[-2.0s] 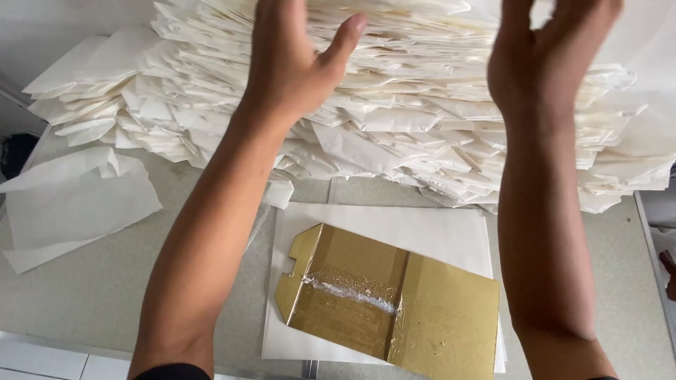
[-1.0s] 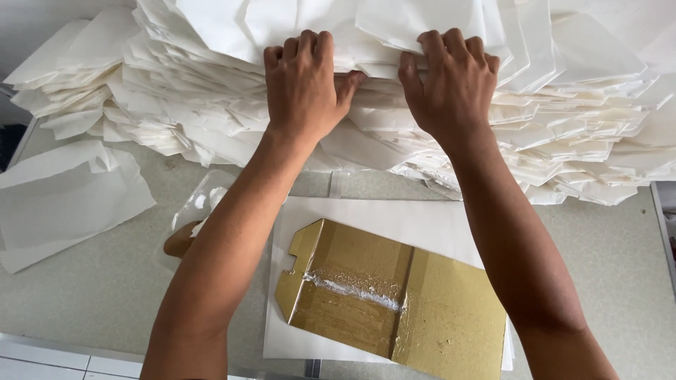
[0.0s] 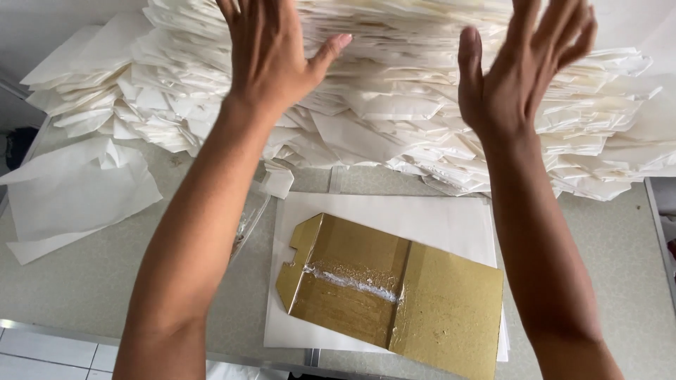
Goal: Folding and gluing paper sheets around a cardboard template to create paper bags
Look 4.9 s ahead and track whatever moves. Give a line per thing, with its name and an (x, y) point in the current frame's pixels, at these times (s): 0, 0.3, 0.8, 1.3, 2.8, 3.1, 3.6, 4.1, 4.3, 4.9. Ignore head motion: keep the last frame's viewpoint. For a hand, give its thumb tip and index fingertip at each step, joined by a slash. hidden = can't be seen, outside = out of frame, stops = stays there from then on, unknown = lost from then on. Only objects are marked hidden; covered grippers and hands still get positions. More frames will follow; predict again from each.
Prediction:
gold cardboard template: (395, 293) (395, 293) (393, 295) (410, 241) (384, 216) (378, 208) stops
white paper sheet: (407, 222) (407, 222) (407, 222) (407, 222) (407, 222) (407, 222) (407, 222) (425, 259) (426, 259) (440, 265)
right hand: (466, 28)/outside (398, 217)/(398, 184) (408, 276)/(402, 222) (463, 197)/(521, 154) (418, 193)/(431, 185) (409, 188)/(412, 177) (429, 222)/(447, 191) (436, 239)/(444, 208) (437, 248)/(445, 213) (474, 243)/(494, 228)

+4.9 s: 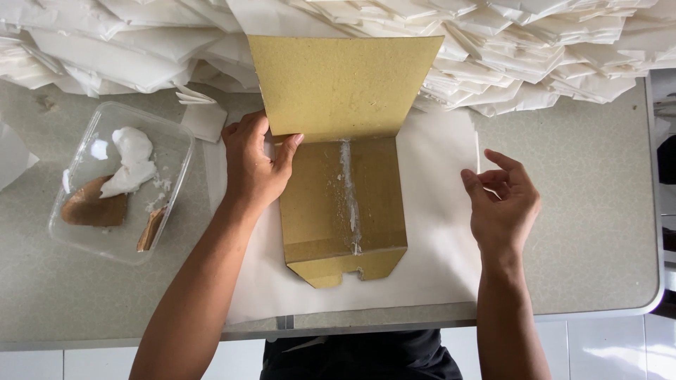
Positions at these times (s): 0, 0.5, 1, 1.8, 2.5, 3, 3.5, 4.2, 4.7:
gold cardboard template: (342, 146) (342, 143) (346, 147) (363, 143) (364, 140) (365, 137) (367, 137) (365, 133) (367, 131)
white paper sheet: (433, 211) (432, 212) (431, 210) (437, 212) (444, 213) (449, 212) (423, 205) (398, 197) (397, 221)
left hand: (300, 135)/(279, 130) (300, 135)/(280, 129) (304, 136)/(286, 135) (318, 131)/(302, 125) (326, 127)/(303, 123) (325, 127)/(304, 124) (321, 126)/(305, 123) (327, 128)/(306, 121) (328, 128)/(308, 120)
right hand: (466, 173)/(490, 153) (467, 172)/(471, 173) (462, 181)/(472, 174) (451, 196)/(472, 181) (465, 194)/(472, 205) (473, 200)/(479, 209) (411, 207)/(417, 209) (351, 215)/(355, 226) (412, 189)/(408, 165)

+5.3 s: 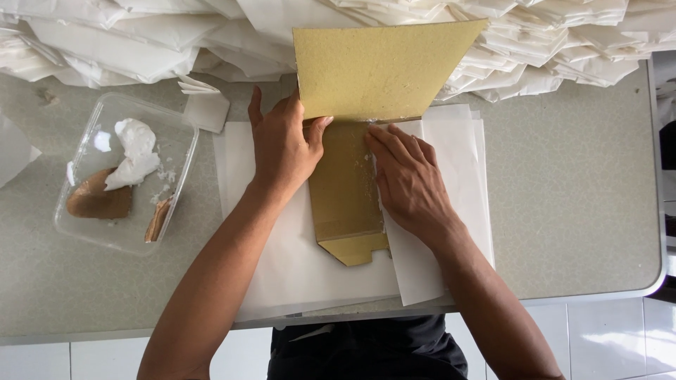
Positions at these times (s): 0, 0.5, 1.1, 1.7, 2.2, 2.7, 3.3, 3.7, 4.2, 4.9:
left hand: (331, 118)/(312, 109) (331, 117)/(310, 110) (330, 118)/(310, 110) (332, 117)/(308, 112) (332, 118)/(308, 111) (332, 117)/(309, 107) (331, 118)/(307, 100) (322, 118)/(306, 96) (325, 119)/(306, 87) (323, 118)/(308, 91)
right hand: (382, 166)/(368, 141) (381, 221)/(383, 182) (403, 171)/(411, 129) (415, 195)/(418, 177) (425, 131)/(429, 133) (434, 208)/(437, 213) (424, 136)/(427, 139) (441, 218)/(442, 228) (433, 129)/(428, 134) (436, 175)/(436, 185)

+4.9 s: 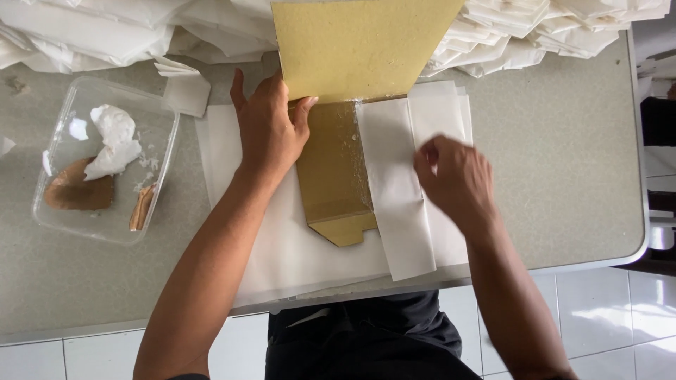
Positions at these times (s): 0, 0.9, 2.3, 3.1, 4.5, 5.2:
white paper sheet: (396, 189) (396, 187) (396, 187) (380, 184) stops
small cardboard glue spreader: (140, 208) (140, 208) (140, 208) (140, 208) (98, 119) (85, 110)
left hand: (308, 99)/(291, 70) (318, 99)/(295, 87) (314, 99)/(291, 94) (315, 99)/(285, 62) (308, 101)/(293, 88) (309, 99)/(289, 91)
right hand: (423, 152)/(424, 162) (417, 150)/(423, 158) (425, 193)/(427, 200) (401, 115)/(404, 120) (115, 118)/(87, 115) (76, 108)/(78, 91)

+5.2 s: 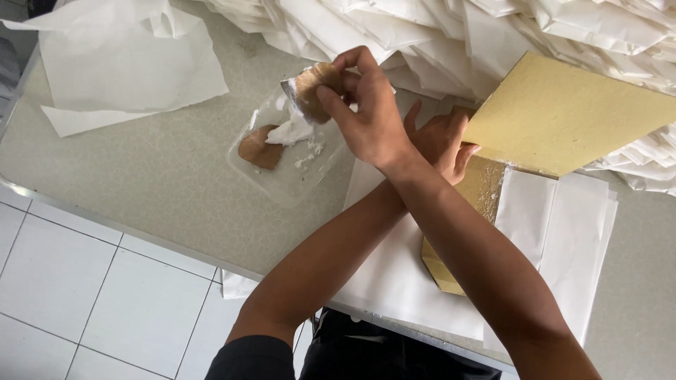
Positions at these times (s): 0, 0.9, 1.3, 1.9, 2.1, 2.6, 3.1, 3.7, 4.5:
small cardboard glue spreader: (315, 91) (570, 185) (545, 190) (512, 188) (505, 185) (524, 190) (551, 187) (508, 185) (499, 210)
left hand: (470, 146)/(460, 133) (464, 148)/(451, 128) (464, 147)/(452, 126) (460, 146)/(447, 127) (462, 146)/(448, 128) (464, 145)/(449, 130) stops
right hand: (323, 90)/(334, 79) (577, 193)/(587, 177) (554, 192)/(559, 193) (529, 187)/(519, 200) (521, 186)/(514, 196) (525, 194)/(532, 190) (540, 182)/(544, 179) (524, 180)/(507, 182) (514, 206)/(502, 208)

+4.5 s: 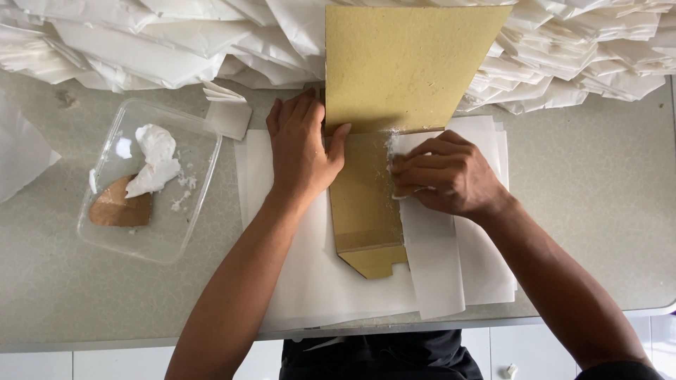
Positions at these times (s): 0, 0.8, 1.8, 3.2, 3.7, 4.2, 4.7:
gold cardboard template: (391, 125) (389, 123) (400, 111) (412, 104) (390, 123) stops
small cardboard glue spreader: (404, 179) (398, 155) (296, 199) (300, 161) (421, 172) (405, 191) (397, 173)
left hand: (347, 127)/(326, 121) (348, 127)/(327, 121) (355, 123)/(330, 119) (335, 123)/(332, 101) (354, 138)/(327, 113) stops
right hand: (411, 174)/(400, 180) (403, 155)/(391, 157) (294, 198)/(283, 200) (288, 178)/(295, 149) (403, 168)/(413, 175) (401, 183)/(403, 200) (392, 168)/(387, 174)

